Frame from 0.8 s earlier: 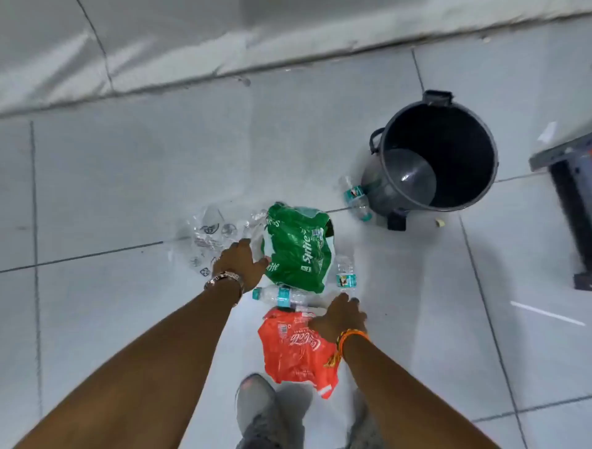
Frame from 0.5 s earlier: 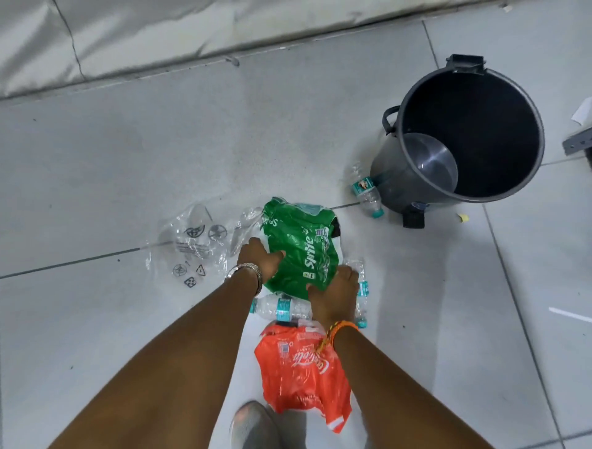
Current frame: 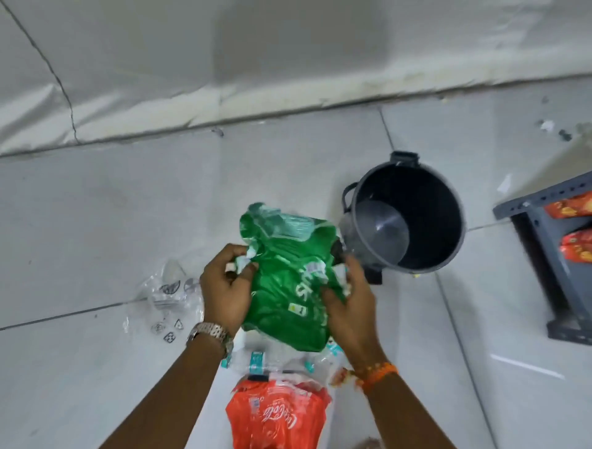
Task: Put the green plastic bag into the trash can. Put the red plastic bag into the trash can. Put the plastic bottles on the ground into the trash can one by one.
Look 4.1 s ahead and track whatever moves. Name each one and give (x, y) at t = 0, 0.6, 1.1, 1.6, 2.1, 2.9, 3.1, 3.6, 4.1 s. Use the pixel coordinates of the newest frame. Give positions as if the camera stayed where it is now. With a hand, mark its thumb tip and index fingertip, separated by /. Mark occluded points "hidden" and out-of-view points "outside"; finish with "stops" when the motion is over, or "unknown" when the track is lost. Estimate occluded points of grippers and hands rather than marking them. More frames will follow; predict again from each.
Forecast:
green Sprite plastic bag: (290, 276) (392, 215) (388, 228) (388, 228) hidden hidden hidden hidden hidden
red Coca-Cola plastic bag: (277, 414) (277, 414) (277, 414) (335, 379) (405, 190) (391, 219) stops
clear bottle with teal label: (331, 350) (331, 350) (331, 350) (331, 350) (331, 350) (331, 350) (316, 359) (418, 213) (404, 229)
left hand: (253, 265)/(254, 252) (370, 229)/(377, 208) (242, 373)/(214, 378) (323, 368)/(310, 372) (390, 210)/(386, 207) (252, 368)/(245, 353) (253, 379)/(242, 352) (251, 385)/(248, 361) (218, 417)/(215, 395)
right hand: (324, 288)/(336, 254) (375, 242)/(371, 246) (327, 380)/(339, 383) (353, 362)/(362, 334) (408, 212)/(419, 184) (300, 352)/(336, 336) (311, 339)/(335, 319) (408, 198)/(444, 188) (244, 355)/(233, 323)

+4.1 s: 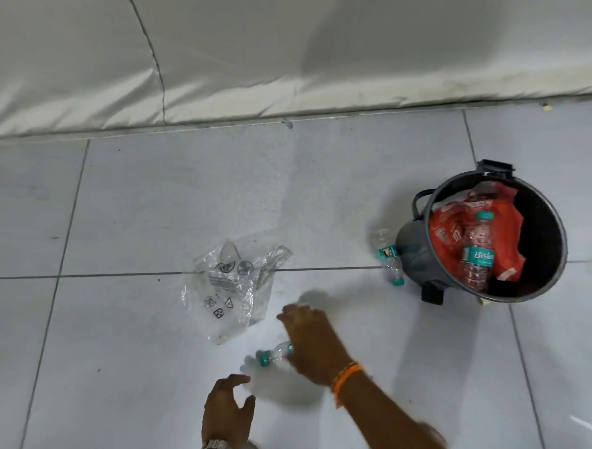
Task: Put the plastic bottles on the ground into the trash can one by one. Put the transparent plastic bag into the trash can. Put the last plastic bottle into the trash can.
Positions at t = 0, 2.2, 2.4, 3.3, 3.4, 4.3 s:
transparent plastic bag: (231, 287) (576, 195) (492, 215) (474, 226) stops
left hand: (254, 401)/(254, 379) (381, 310)/(378, 291) (461, 220)/(439, 200) (352, 301)/(351, 292) (344, 323)/(345, 313) unknown
right hand: (287, 347)/(280, 314) (584, 210)/(579, 180) (515, 236)/(496, 210) (373, 289)/(369, 267) (370, 271)/(381, 246) unknown

